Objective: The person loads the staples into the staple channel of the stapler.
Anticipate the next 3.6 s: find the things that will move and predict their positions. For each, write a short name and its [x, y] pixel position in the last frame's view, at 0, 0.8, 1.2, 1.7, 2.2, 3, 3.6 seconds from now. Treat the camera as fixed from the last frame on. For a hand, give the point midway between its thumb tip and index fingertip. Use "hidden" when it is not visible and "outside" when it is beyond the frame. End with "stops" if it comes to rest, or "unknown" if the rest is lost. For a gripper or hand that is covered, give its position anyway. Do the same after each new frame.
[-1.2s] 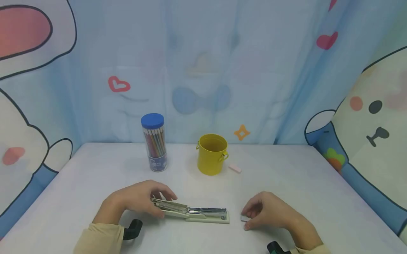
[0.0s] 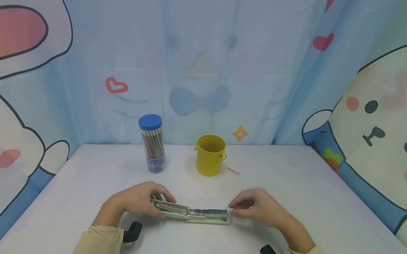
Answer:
pale green stapler: [192, 214] [191, 214] [190, 214] [192, 213] [198, 213] [212, 214] [213, 215]
small silver strip of staples: [231, 209] [223, 212] [223, 213] [223, 213] [223, 213] hidden hidden
left hand: [182, 207] [182, 207] [178, 207] [180, 199] [198, 188] [235, 206] [235, 210]
right hand: [240, 208] [232, 211] [236, 214] [236, 216] [236, 215] [238, 213] [244, 198]

